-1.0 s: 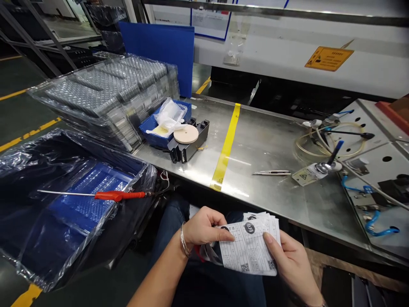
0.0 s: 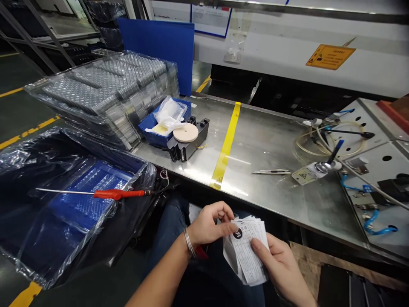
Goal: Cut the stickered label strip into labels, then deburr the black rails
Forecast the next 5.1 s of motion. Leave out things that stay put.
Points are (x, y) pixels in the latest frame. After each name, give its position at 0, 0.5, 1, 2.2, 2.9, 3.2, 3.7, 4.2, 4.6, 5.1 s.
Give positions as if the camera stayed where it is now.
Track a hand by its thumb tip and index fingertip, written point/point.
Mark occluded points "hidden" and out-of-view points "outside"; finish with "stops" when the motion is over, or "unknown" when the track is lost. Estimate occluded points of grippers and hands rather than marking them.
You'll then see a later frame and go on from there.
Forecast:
stack of white printed labels: (249, 249) (273, 237) (249, 247) (278, 232) (249, 243) (265, 253) (269, 230) (249, 240) (268, 248) (255, 233)
small fanned bunch of white labels: (229, 252) (233, 249) (218, 255) (229, 239) (223, 252) (235, 258) (228, 248) (219, 247) (233, 252) (229, 264)
left hand: (242, 230)/(233, 225) (229, 242)/(218, 239) (239, 234)/(225, 233) (229, 233)/(216, 234) (246, 233)/(230, 232) (233, 233)/(226, 236) (229, 237)/(218, 234) (243, 229)/(229, 229) (228, 232)/(223, 233) (234, 241)/(220, 237)
right hand: (249, 241)/(239, 238) (278, 230)/(269, 222) (249, 237)/(237, 237) (281, 225)/(270, 218) (251, 235)/(240, 230) (268, 243)/(254, 234) (271, 225)/(264, 218) (252, 232)/(241, 227) (268, 238)/(257, 229) (256, 232)/(253, 225)

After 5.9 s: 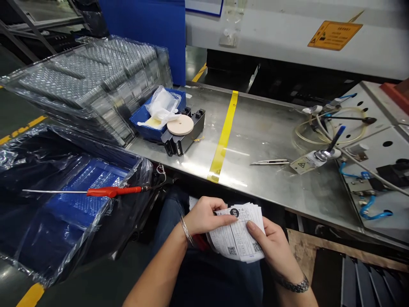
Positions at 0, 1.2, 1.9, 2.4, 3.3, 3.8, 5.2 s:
stack of white printed labels: (248, 230) (246, 233) (259, 219) (243, 227) (269, 223) (244, 230) (245, 221)
small fanned bunch of white labels: (222, 239) (223, 242) (225, 227) (217, 237) (221, 227) (218, 240) (220, 242)
left hand: (236, 218)/(225, 220) (242, 220)/(227, 218) (228, 218)/(216, 218) (242, 219)/(226, 217) (222, 223)/(210, 223) (239, 220)/(225, 221) (234, 220)/(221, 220)
right hand: (247, 223)/(238, 219) (247, 225)/(237, 221) (263, 212)/(255, 205) (244, 221)/(234, 220) (269, 219)/(261, 210) (248, 219)/(234, 217) (246, 217)/(240, 213)

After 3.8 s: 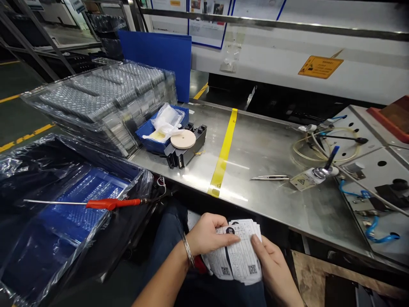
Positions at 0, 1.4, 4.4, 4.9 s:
stack of white printed labels: (246, 250) (248, 239) hidden (150, 117)

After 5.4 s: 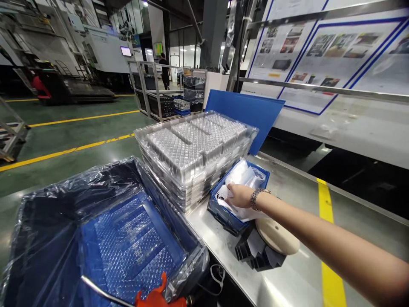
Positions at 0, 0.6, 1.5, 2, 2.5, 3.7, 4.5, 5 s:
stack of white printed labels: (225, 194) (234, 204) stops
single white printed label: hidden outside outside outside outside outside (166, 306) (166, 302)
left hand: (198, 290)/(198, 287) outside outside outside outside outside outside outside
right hand: (222, 187)/(226, 188) outside outside outside outside outside (187, 280)/(189, 275) (170, 300)/(170, 289)

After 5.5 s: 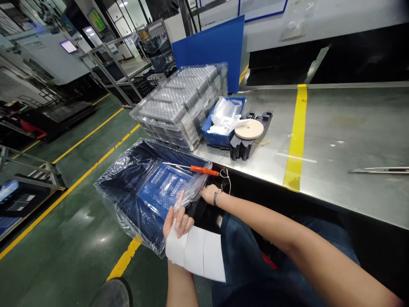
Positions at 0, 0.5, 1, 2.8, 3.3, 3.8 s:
small fanned bunch of white labels: (196, 252) (208, 265) (259, 291) outside outside outside
left hand: (174, 208)/(175, 224) (183, 216)/(186, 233) (235, 239)/(238, 233) outside outside outside
right hand: (201, 199)/(200, 194) (206, 210)/(206, 204) outside/(252, 296) outside unknown

